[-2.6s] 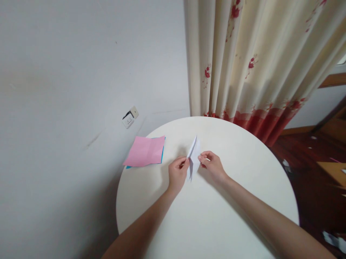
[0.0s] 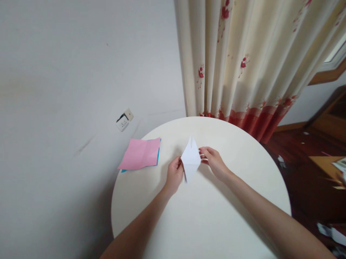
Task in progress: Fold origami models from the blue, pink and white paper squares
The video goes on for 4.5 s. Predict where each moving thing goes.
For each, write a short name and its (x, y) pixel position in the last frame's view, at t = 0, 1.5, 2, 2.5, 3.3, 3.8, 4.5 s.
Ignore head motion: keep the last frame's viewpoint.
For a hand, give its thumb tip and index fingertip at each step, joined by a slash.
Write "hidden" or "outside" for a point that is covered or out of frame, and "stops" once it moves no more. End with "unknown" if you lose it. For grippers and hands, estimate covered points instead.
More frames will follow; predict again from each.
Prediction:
left hand: (188, 162)/(189, 161) (188, 165)/(188, 165) (189, 165)/(187, 171) (187, 160)/(186, 164) (183, 161)/(182, 151) (189, 162)/(187, 152) (186, 162)/(190, 160)
right hand: (201, 148)/(199, 151) (193, 158)/(197, 160) (190, 165)/(190, 159) (195, 156)/(194, 154) (194, 158)/(194, 162) (194, 159)/(195, 162) (197, 161)/(199, 167)

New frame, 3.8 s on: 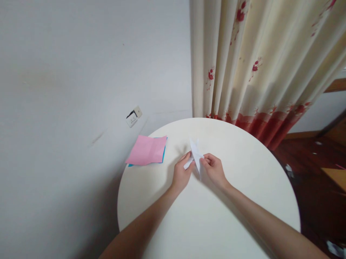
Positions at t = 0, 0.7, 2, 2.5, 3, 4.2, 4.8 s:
white paper square: (196, 158) (197, 159) (191, 165) (189, 158) (190, 160) (199, 161) (202, 157)
left hand: (195, 162)/(194, 152) (192, 162)/(196, 159) (187, 159)/(190, 159) (173, 152)/(175, 153) (179, 156)/(181, 153) (189, 160)/(191, 160) (189, 161)/(192, 154)
right hand: (200, 159)/(201, 162) (203, 161)/(204, 167) (198, 170)/(194, 170) (206, 166)/(203, 171) (204, 165)/(198, 152) (206, 168)/(207, 166) (209, 166)/(204, 153)

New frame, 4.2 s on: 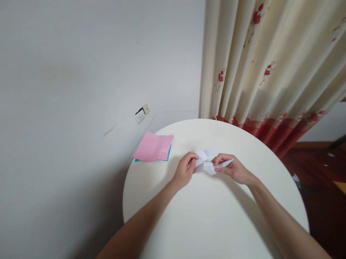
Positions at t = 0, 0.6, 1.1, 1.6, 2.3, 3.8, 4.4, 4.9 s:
white paper square: (207, 162) (211, 158) (202, 146) (205, 150) (175, 146) (158, 149) stops
left hand: (197, 160)/(199, 160) (198, 161)/(201, 154) (184, 152)/(186, 157) (187, 155)/(191, 151) (162, 134)/(162, 140) (205, 166)/(203, 154) (204, 168)/(203, 157) unknown
right hand: (215, 170)/(216, 168) (218, 167)/(213, 154) (224, 167)/(209, 165) (225, 157)/(218, 153) (220, 153)/(218, 150) (209, 165)/(207, 153) (208, 166)/(207, 157) (209, 167)/(207, 157)

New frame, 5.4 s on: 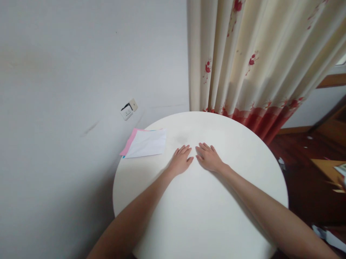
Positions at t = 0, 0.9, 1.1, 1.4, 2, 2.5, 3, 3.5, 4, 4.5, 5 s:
white paper square: (148, 143) (148, 143) (148, 143) (146, 143) (168, 127) (198, 143) (195, 151) (199, 155) (199, 153) (187, 142) (190, 152)
left hand: (192, 158)/(192, 149) (167, 153)/(165, 140) (163, 155)/(163, 141) (160, 154)/(162, 142) (157, 136)/(167, 130) (186, 155)/(188, 154) (185, 151)/(187, 148) (194, 163)/(194, 152) (181, 151)/(178, 143) (160, 140)/(160, 136) (188, 157)/(184, 144)
right hand: (198, 156)/(196, 148) (198, 158)/(196, 150) (198, 158)/(196, 150) (198, 158)/(196, 150) (201, 145)/(201, 139) (213, 141)/(214, 136) (213, 154)/(204, 144) (210, 152)/(212, 138) (214, 147)/(213, 141) (204, 148)/(198, 149) (198, 152)/(198, 144)

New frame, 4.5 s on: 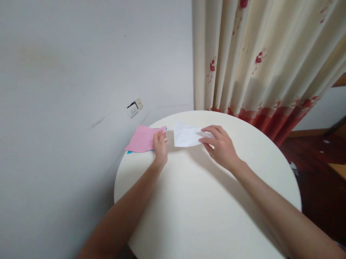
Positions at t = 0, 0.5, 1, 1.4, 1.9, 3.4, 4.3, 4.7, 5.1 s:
white paper square: (189, 136) (192, 149) (191, 150) (194, 158) (196, 157) (196, 156) (190, 144) (198, 148) (196, 152)
left hand: (162, 135)/(163, 131) (191, 153)/(186, 141) (192, 157)/(183, 148) (186, 152)/(189, 143) (183, 149)/(189, 144) (189, 151)/(191, 151) (185, 142)/(188, 140) (190, 144)/(191, 143) (191, 142)/(190, 145)
right hand: (206, 142)/(200, 143) (201, 148)/(201, 140) (195, 159)/(200, 143) (204, 156)/(200, 144) (214, 144)/(209, 144) (203, 156)/(201, 148) (205, 142)/(200, 136) (205, 140)/(202, 142) (200, 142)/(202, 144)

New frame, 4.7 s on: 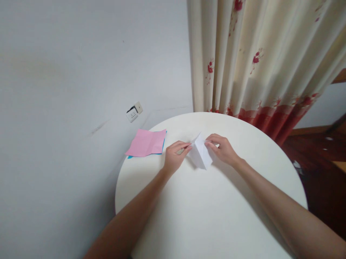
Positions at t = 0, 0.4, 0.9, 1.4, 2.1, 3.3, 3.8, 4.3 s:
white paper square: (200, 152) (198, 156) (198, 158) (196, 158) (193, 164) (190, 162) (196, 158) (194, 159)
left hand: (191, 147)/(192, 147) (192, 146)/(191, 148) (193, 148)/(193, 149) (193, 148)/(190, 152) (194, 151)/(192, 154) (190, 145)/(189, 147) (197, 154)/(192, 140) (192, 147)/(193, 150)
right hand: (206, 143)/(203, 145) (201, 145)/(203, 147) (199, 148)/(205, 146) (197, 149)/(198, 146) (195, 155)/(194, 147) (195, 161)/(195, 154) (197, 149)/(201, 154) (200, 151)/(200, 155)

